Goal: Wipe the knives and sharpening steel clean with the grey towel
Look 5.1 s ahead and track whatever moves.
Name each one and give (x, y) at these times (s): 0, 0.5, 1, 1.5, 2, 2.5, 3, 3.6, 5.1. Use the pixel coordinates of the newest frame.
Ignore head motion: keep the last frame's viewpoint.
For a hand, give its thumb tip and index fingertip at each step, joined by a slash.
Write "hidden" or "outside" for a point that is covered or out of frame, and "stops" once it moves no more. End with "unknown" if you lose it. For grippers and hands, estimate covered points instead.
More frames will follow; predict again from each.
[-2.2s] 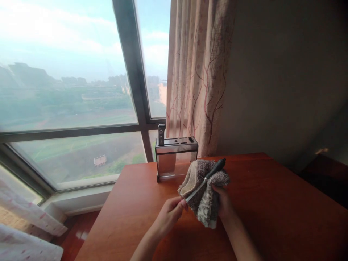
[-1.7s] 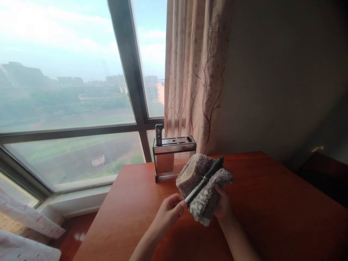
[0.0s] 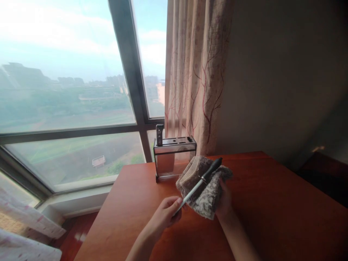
black-handled sharpening steel: (196, 188) (198, 189) (204, 198) (198, 187) (201, 186) (200, 187) (203, 191) (200, 186) (193, 187)
grey towel: hidden (207, 180) (211, 185) (208, 181) (216, 177) (215, 178) (217, 179) (215, 178) (215, 178)
left hand: (182, 198)/(186, 210) (185, 202)/(186, 202) (193, 210)/(198, 226) (180, 199)/(181, 196) (182, 201)/(184, 197) (180, 199)/(181, 203) (185, 202)/(187, 213) (179, 199)/(180, 200) (177, 197)/(175, 202)

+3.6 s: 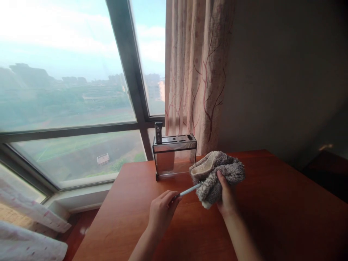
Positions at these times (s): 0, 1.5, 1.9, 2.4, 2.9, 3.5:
black-handled sharpening steel: (200, 185) (193, 185) (194, 184) (195, 190) (199, 190) (193, 183)
grey towel: (216, 176) (215, 177) (217, 176) (218, 177) (211, 179) (205, 183)
left hand: (179, 197)/(179, 198) (177, 196)/(175, 200) (175, 195)/(175, 198) (180, 197)/(180, 208) (185, 200)/(185, 215) (181, 198)/(181, 199)
right hand: (219, 172)/(220, 166) (221, 173)/(219, 167) (221, 172)/(220, 167) (225, 172)/(217, 167) (217, 175)/(213, 170) (204, 175)/(206, 174)

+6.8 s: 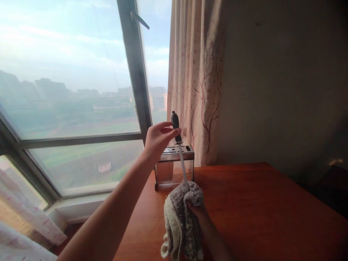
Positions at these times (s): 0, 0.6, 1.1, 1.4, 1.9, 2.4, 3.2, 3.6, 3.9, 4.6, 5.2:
black-handled sharpening steel: (181, 154) (169, 119) (167, 125) (168, 126) (171, 128) (172, 128) (173, 148) (174, 153) stops
grey towel: (183, 219) (178, 224) (177, 224) (177, 225) (177, 225) (177, 225) (177, 225) (177, 225) (177, 225) (182, 219) (173, 209)
left hand: (181, 131)/(176, 124) (169, 102)/(167, 96) (168, 109)/(166, 102) (168, 109)/(167, 102) (169, 112)/(165, 96) (171, 112)/(170, 91) (175, 136)/(175, 128) (174, 141)/(176, 136) (174, 139)/(178, 129) (172, 205)/(180, 201) (167, 202)/(167, 196)
right hand: (187, 203)/(185, 197) (182, 198)/(175, 203) (182, 198)/(175, 203) (181, 198)/(175, 203) (181, 198)/(175, 203) (181, 198)/(175, 203) (181, 198)/(175, 203) (181, 198)/(175, 204) (181, 199)/(175, 205) (196, 194)/(184, 199) (195, 189)/(182, 193)

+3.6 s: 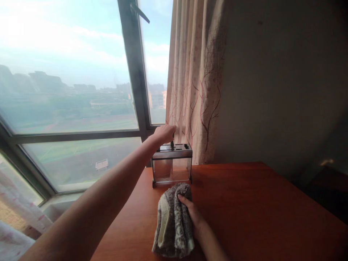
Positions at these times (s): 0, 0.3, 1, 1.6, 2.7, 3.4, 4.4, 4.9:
black-handled sharpening steel: (172, 151) (172, 151) (172, 151) (172, 151) (172, 151) (172, 151) (173, 152) (195, 152)
grey towel: (173, 221) (174, 221) (178, 215) (169, 206) (197, 211) (212, 211) (209, 210) (209, 210)
clear knife block with a knife: (172, 165) (172, 165) (172, 165) (172, 165) (172, 165) (172, 165) (173, 164) (196, 164)
left hand: (172, 139)/(174, 134) (173, 137)/(177, 127) (169, 202)/(176, 198) (164, 199)/(164, 193) (187, 215)/(186, 198) (186, 216)/(188, 201) (162, 178)/(154, 162) (184, 180)/(178, 161)
right hand: (178, 195)/(172, 201) (178, 196)/(172, 202) (193, 191)/(181, 197) (192, 187)/(179, 190) (207, 190)/(208, 184) (222, 193)/(224, 191) (188, 167)/(194, 152) (212, 164)/(219, 153)

